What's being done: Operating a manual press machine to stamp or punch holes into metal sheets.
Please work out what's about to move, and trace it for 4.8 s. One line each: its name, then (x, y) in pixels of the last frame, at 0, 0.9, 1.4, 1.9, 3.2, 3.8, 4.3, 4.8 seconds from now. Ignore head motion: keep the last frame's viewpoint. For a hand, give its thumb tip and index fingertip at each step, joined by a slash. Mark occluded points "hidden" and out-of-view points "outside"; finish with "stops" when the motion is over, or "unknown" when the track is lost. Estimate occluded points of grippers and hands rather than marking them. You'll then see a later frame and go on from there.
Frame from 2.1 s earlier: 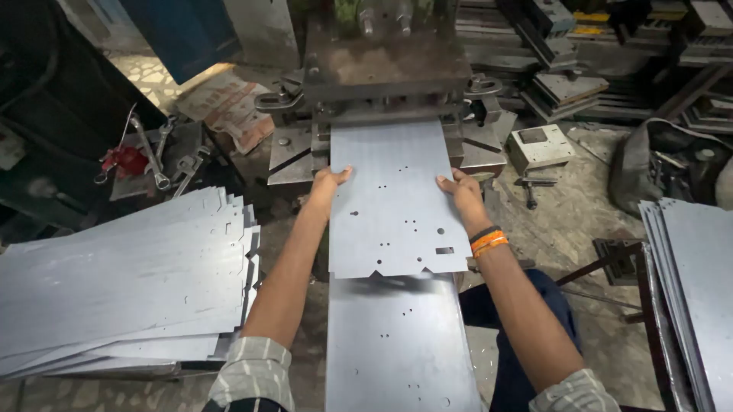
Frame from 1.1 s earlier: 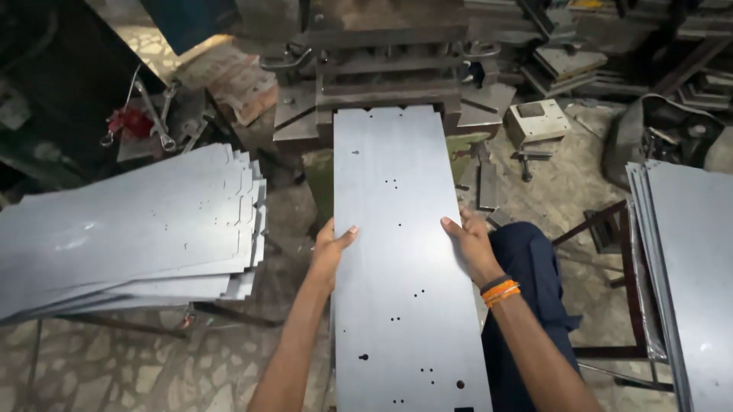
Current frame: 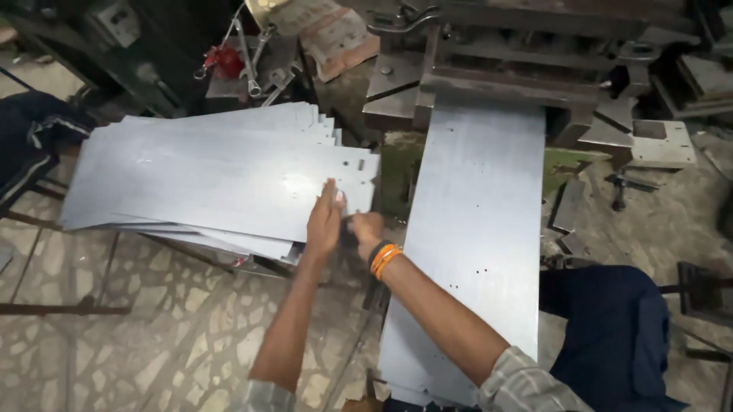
punched metal sheet: (229, 183) (476, 231) (578, 215) (599, 171) (550, 96) (536, 106) (533, 112) (524, 147)
left hand: (339, 199)/(332, 180) (399, 248)/(387, 229) (467, 228)/(458, 214) (478, 218)/(479, 201) (479, 91)/(468, 88) (476, 95)/(463, 92) (474, 99)/(462, 98) (460, 151)/(445, 139)
right hand: (356, 217)/(354, 217) (509, 226)/(508, 210) (581, 241)/(585, 225) (607, 242)/(604, 220) (577, 101)/(581, 91) (567, 113)/(575, 104) (563, 109)/(569, 102) (552, 165)/(569, 150)

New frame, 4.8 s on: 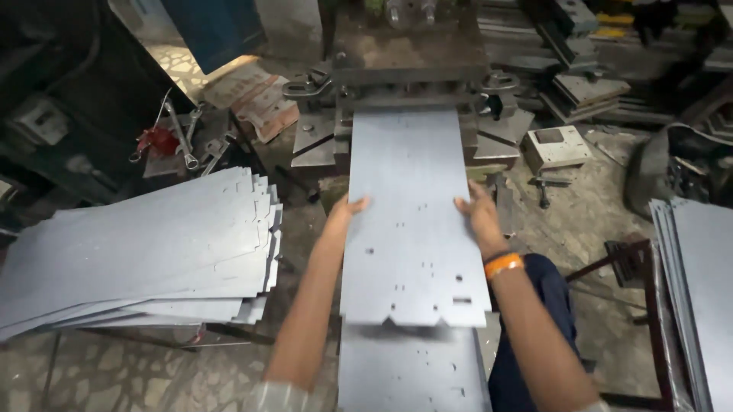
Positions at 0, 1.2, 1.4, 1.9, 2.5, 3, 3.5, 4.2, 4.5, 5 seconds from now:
punched metal sheet: (410, 200) (414, 260) (413, 263) hidden hidden hidden hidden hidden hidden hidden
stack of punched metal sheets: (410, 366) (414, 272) (413, 268) (410, 264) (411, 261) (410, 259) (406, 254) (427, 261) (459, 282) (461, 277)
left hand: (373, 203)/(361, 193) (374, 266)/(338, 247) (381, 278)/(356, 277) (384, 250)/(355, 231) (384, 249)/(354, 229) (382, 248)/(355, 231) (355, 239)/(337, 234) (383, 310)/(388, 308) (442, 334)/(442, 327) (450, 351)/(448, 338)
right hand: (456, 199)/(467, 182) (467, 266)/(478, 249) (447, 277)/(460, 270) (433, 246)/(450, 227) (431, 245)/(450, 224) (432, 246)/(449, 226) (448, 249)/(463, 232) (498, 298)/(504, 301) (534, 296)/(545, 309) (537, 279)/(542, 287)

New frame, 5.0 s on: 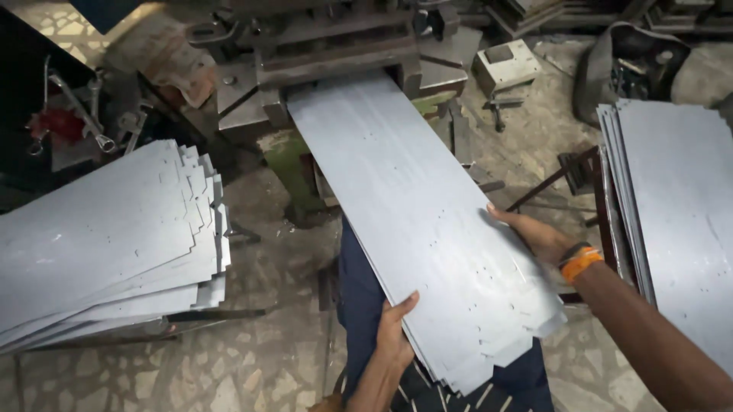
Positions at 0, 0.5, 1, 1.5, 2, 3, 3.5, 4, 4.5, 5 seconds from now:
stack of punched metal sheets: (418, 223) (420, 226) (422, 240) (426, 252) (436, 256) (549, 254) (673, 222) (678, 269) (682, 258) (688, 255)
left hand: (414, 300)/(412, 287) (426, 325)/(422, 295) (420, 349)/(418, 316) (428, 350)/(417, 320) (426, 335)/(418, 324) (505, 359)/(495, 337) (675, 326)/(620, 292) (645, 283)/(645, 244) (695, 269)/(695, 235) (696, 268)/(703, 241)
right hand: (491, 213)/(498, 219) (440, 171)/(457, 177) (407, 147)/(426, 149) (406, 152)/(419, 154) (419, 163)/(439, 166) (613, 158)/(615, 170) outside (699, 235)/(729, 235) (731, 258)/outside outside

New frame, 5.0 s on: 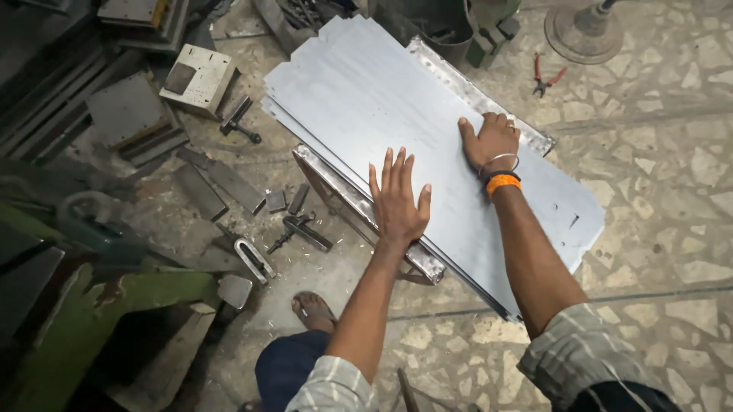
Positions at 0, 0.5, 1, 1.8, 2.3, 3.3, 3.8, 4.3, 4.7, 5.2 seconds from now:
stack of punched metal sheets: (424, 160) (443, 163) (418, 120) hidden hidden hidden hidden hidden hidden (287, 308)
left hand: (429, 186)/(412, 157) (435, 186)/(423, 155) (255, 299)/(234, 272) outside outside outside outside outside outside outside
right hand: (459, 119)/(484, 120) (467, 117)/(490, 114) (399, 103)/(399, 75) outside outside outside outside outside outside outside

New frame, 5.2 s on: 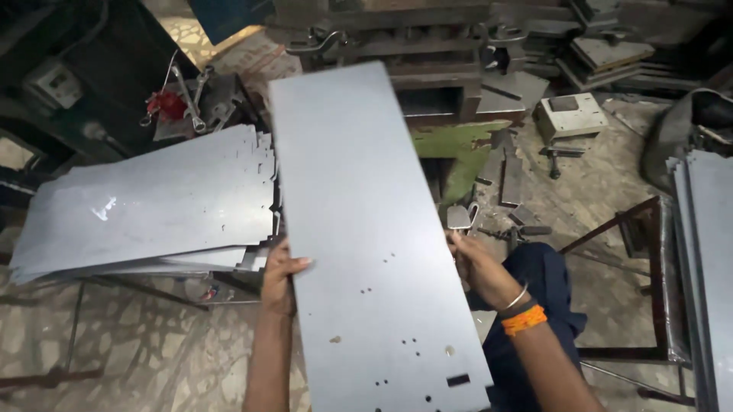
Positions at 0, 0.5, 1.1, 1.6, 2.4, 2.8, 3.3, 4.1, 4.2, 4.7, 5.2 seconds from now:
punched metal sheet: (366, 235) (409, 219) (373, 191) (396, 177) (405, 118) (404, 120) (404, 117) (410, 111) stops
left hand: (306, 265)/(303, 239) (352, 242)/(352, 213) (344, 229)/(342, 205) (346, 232)/(339, 209) (368, 131)/(367, 125) (367, 133)/(368, 129) (373, 129)/(369, 125) stops
right hand: (456, 232)/(441, 238) (463, 215)/(472, 231) (449, 210)/(448, 209) (452, 215)/(457, 197) (462, 125)/(460, 117) (461, 126)/(463, 119) (459, 121)/(461, 114) stops

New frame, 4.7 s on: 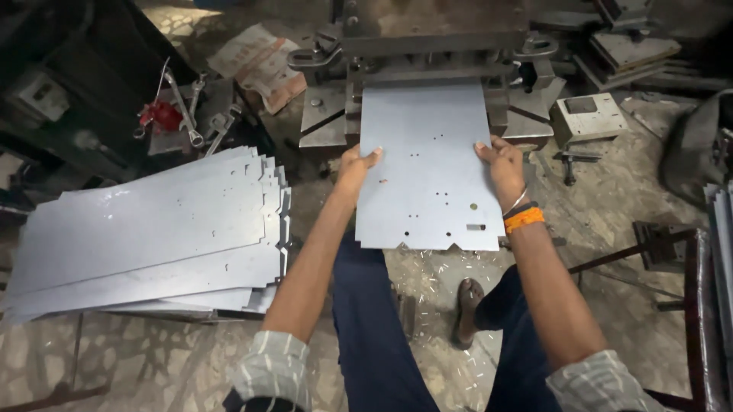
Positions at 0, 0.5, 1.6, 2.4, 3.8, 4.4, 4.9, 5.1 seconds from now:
punched metal sheet: (427, 154) (426, 153) (426, 152) (425, 153) (424, 280) (420, 261) stops
left hand: (382, 152)/(376, 145) (379, 151)/(377, 148) (382, 152)/(377, 146) (378, 150)/(374, 143) (387, 277)/(376, 257) (379, 251)/(376, 249) (327, 226)/(328, 228) (267, 190)/(257, 180)
right hand: (479, 145)/(482, 136) (477, 142)/(481, 135) (482, 144)/(488, 138) (476, 144)/(483, 138) (465, 264)/(470, 257) (462, 240)/(469, 233) (449, 228)/(459, 206) (364, 233)/(361, 219)

